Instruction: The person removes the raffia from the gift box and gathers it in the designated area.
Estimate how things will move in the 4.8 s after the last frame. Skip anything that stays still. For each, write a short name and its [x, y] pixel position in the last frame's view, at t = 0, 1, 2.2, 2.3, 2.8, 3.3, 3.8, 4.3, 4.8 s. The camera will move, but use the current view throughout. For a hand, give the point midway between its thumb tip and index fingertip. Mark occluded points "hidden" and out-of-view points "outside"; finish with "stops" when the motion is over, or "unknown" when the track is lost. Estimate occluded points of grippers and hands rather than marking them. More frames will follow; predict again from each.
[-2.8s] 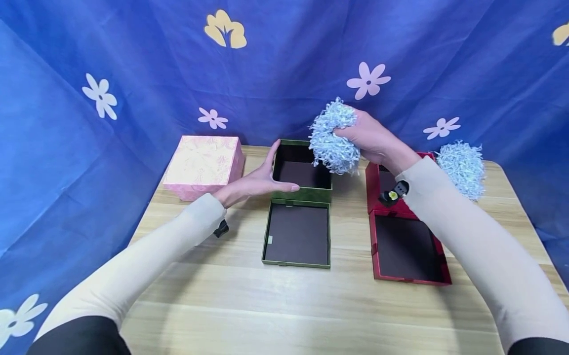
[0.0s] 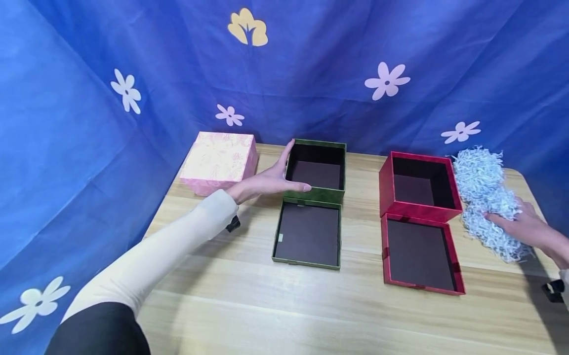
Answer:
left hand: [285, 161] [283, 160] [249, 156] [241, 154] [202, 144] [175, 142] [174, 147] stops

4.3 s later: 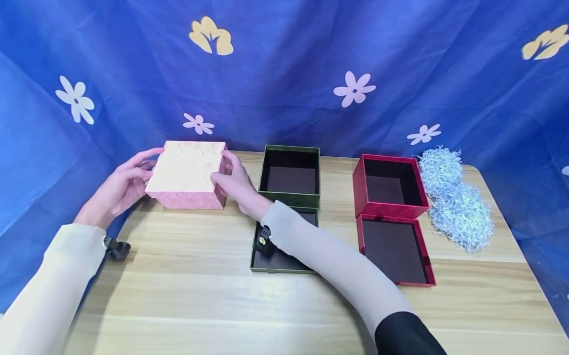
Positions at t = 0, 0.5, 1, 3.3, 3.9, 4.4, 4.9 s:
pink gift box lid: [186, 169] [186, 170] [184, 167] [162, 173] [146, 176] [133, 204] [153, 218]
left hand: [140, 161] [144, 159] [140, 156] [107, 175] [83, 180] [75, 189] [89, 215]
right hand: [200, 166] [199, 166] [198, 164] [187, 175] [181, 184] [173, 197] [172, 221]

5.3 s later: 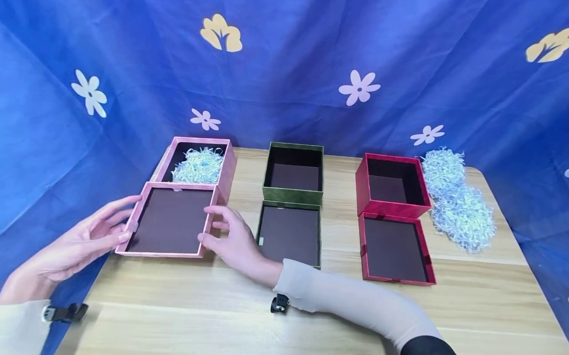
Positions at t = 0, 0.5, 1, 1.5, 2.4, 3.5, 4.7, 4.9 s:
pink gift box lid: [170, 221] [182, 228] stops
bunch of light blue raffia: [198, 168] [198, 168] [198, 168] [198, 168] [198, 168] hidden [184, 167] [185, 166]
left hand: [113, 217] [131, 224] [136, 225] [132, 215] [157, 154] [163, 158] stops
right hand: [183, 224] [195, 233] [196, 234] [197, 216] [180, 156] unknown

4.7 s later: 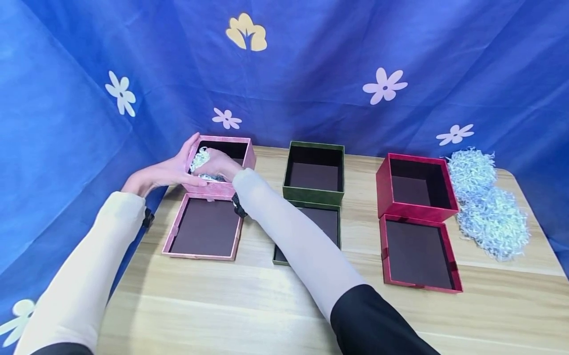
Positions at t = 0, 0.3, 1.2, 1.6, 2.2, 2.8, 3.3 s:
bunch of light blue raffia: [205, 165] [206, 163] [208, 156] [221, 144] [242, 137] [287, 136] [345, 142]

